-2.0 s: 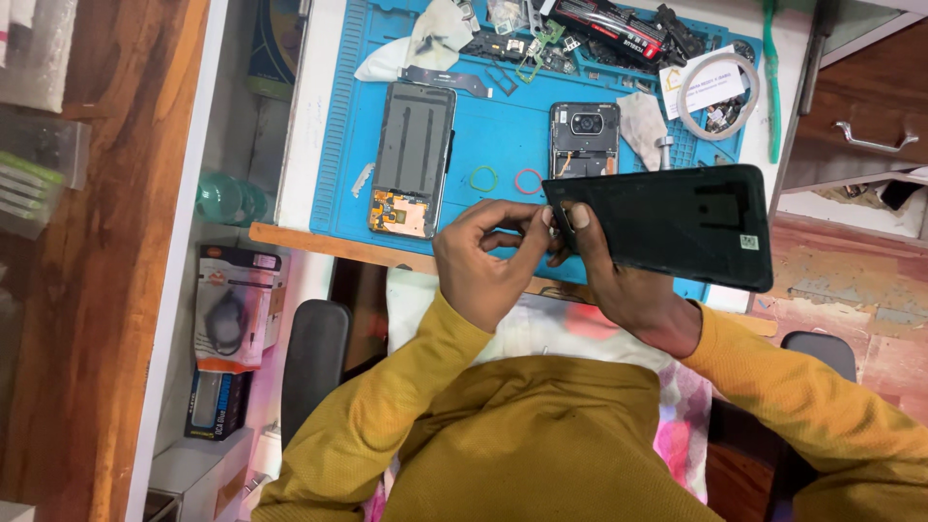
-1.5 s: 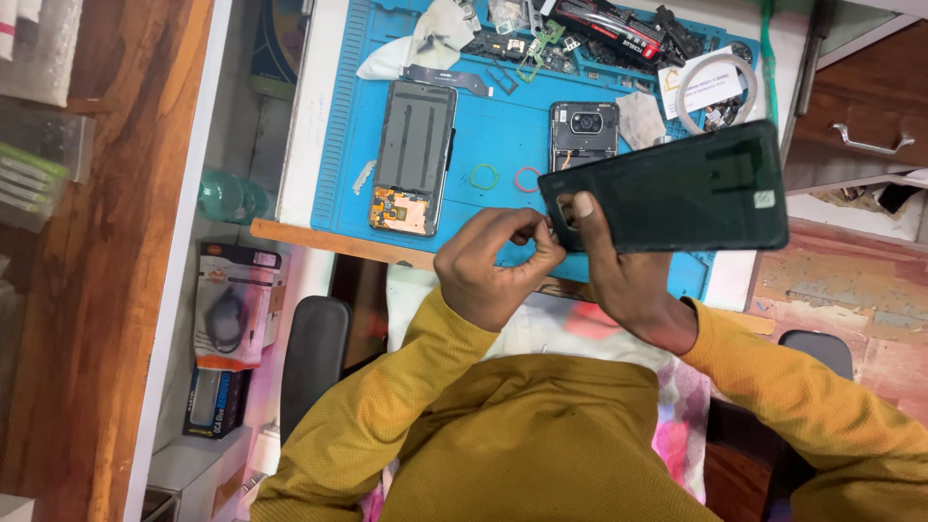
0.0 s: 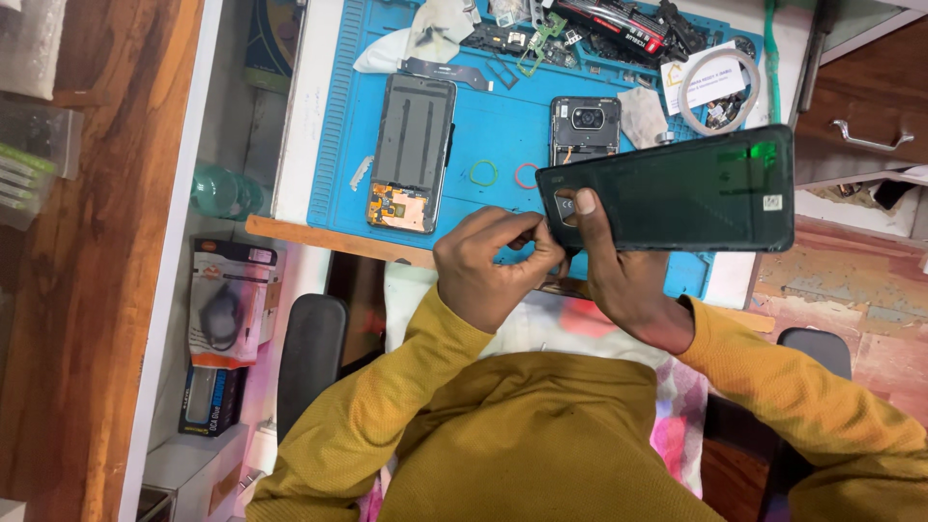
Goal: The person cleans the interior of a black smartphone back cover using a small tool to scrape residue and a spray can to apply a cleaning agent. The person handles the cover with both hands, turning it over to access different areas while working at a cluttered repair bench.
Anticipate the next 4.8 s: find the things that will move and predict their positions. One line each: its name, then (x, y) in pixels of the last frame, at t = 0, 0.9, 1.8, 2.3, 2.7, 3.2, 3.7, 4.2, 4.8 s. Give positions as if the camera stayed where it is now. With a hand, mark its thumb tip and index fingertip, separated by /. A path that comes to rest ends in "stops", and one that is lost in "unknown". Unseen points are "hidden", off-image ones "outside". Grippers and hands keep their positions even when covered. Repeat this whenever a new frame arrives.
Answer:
black smartphone back cover: (670, 194) (688, 170) (656, 203) (660, 197) (678, 175) (661, 196) (632, 205) (675, 169) (685, 198)
left hand: (545, 230)/(537, 223) (533, 211)/(527, 188) (544, 229)/(539, 218) (538, 230)/(531, 218) (530, 208)/(528, 188) (547, 233)/(543, 220) (534, 228)/(531, 214) (533, 214)/(529, 193) (560, 221)/(565, 213)
right hand: (587, 199)/(567, 191) (611, 180)/(579, 181) (578, 203)/(560, 196) (578, 202)/(560, 195) (603, 183)/(570, 183) (584, 198)/(563, 192) (559, 205)/(545, 196) (621, 172)/(577, 175) (617, 191)/(574, 184)

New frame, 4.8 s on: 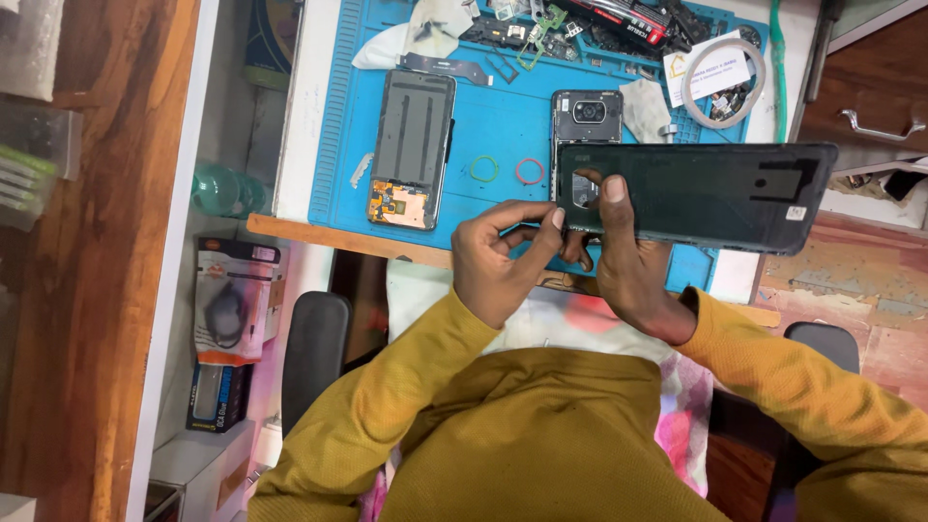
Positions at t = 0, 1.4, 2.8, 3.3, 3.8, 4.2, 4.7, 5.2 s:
black smartphone back cover: (687, 193) (683, 212) (577, 204) (555, 243) stops
left hand: (561, 217)/(566, 209) (566, 242)/(558, 231) (500, 183)/(501, 162) (501, 191)/(501, 168) (492, 185)/(503, 167) (501, 185)/(505, 161) (507, 194)/(512, 175) (507, 185)/(516, 164)
right hand: (619, 186)/(575, 179) (604, 195)/(576, 156) (586, 209)/(550, 157) (541, 246)/(543, 248) stops

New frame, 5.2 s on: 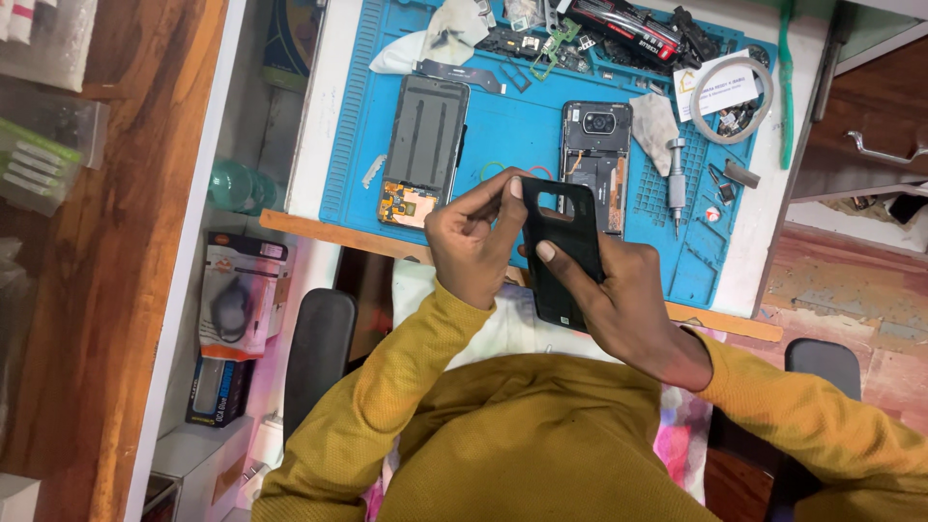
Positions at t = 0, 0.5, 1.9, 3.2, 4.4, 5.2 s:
left hand: (519, 191)/(528, 171) (519, 203)/(514, 173) (521, 203)/(506, 193) (514, 202)/(506, 185) (516, 201)/(512, 181) (514, 189)/(521, 176)

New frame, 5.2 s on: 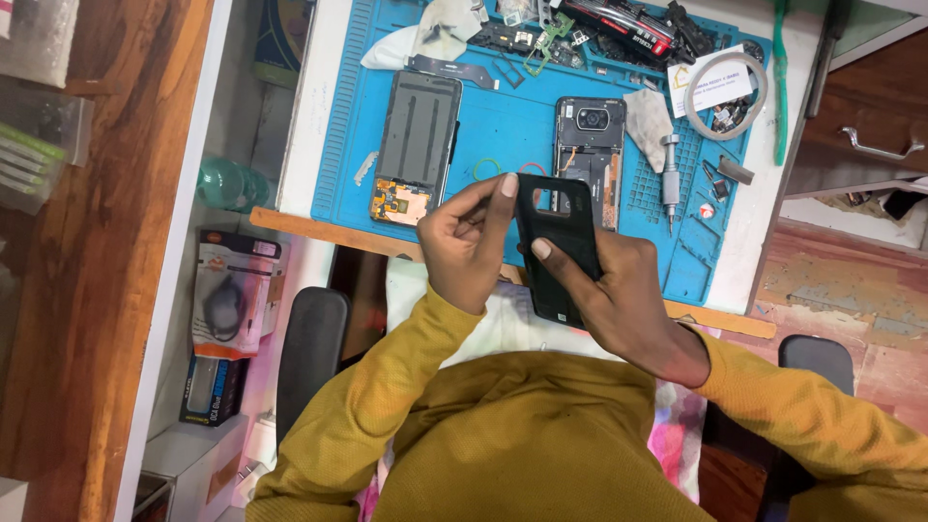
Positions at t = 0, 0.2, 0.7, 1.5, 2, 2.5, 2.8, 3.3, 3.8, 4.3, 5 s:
black smartphone back cover: (558, 249) (554, 252) (547, 265) (551, 263) (547, 260) (557, 251) (548, 256) (545, 264) (556, 254) (556, 250) (561, 247)
left hand: (508, 188)/(515, 174) (502, 195)/(505, 179) (503, 208)/(506, 187) (506, 204)/(508, 185) (512, 208)/(508, 181) (514, 195)/(515, 178) (506, 196)/(506, 179) (506, 204)/(500, 187) (500, 189)/(505, 176) (513, 192)/(507, 182) (520, 205)/(505, 197)
right hand: (540, 245)/(543, 252) (536, 250)/(541, 259) (531, 261)/(535, 258) (534, 261)/(538, 261) (533, 261)/(538, 256) (541, 248)/(542, 248) (535, 255)/(545, 265) (533, 265)/(547, 265) (539, 247)/(540, 254) stops

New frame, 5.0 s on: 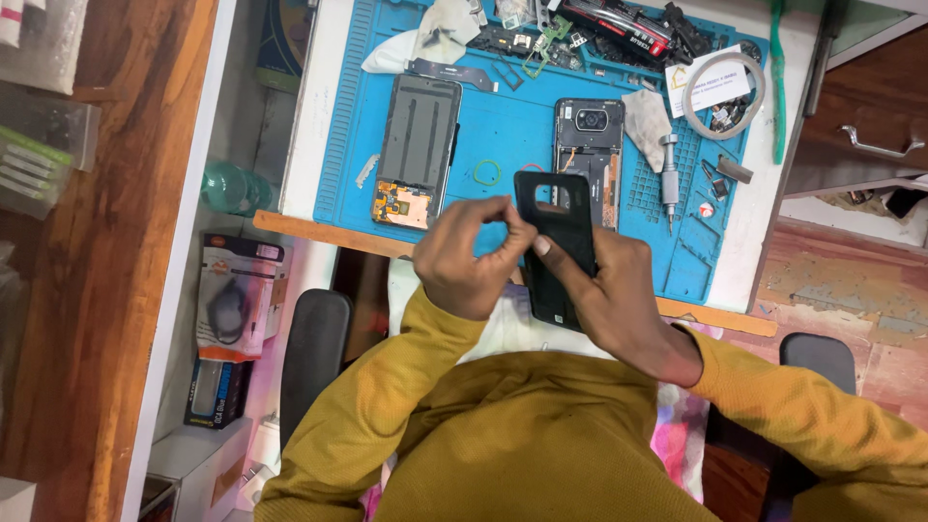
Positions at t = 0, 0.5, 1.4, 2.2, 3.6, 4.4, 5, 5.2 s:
black smartphone back cover: (558, 248) (572, 238) (604, 198) (607, 197) (626, 182) (642, 176) (620, 192) (614, 197)
left hand: (517, 207)/(502, 199) (493, 185)/(483, 173) (543, 223)/(543, 222) (538, 243)/(532, 218) (538, 246)/(542, 223) (546, 225)/(542, 201) (544, 238)/(545, 210) (542, 244)/(538, 218)
right hand: (540, 244)/(548, 249) (556, 228)/(544, 225) (605, 185)/(595, 153) (596, 191)/(600, 155) (620, 169)/(625, 128) (640, 168)/(646, 123) (608, 189)/(617, 145) (603, 195)/(609, 152)

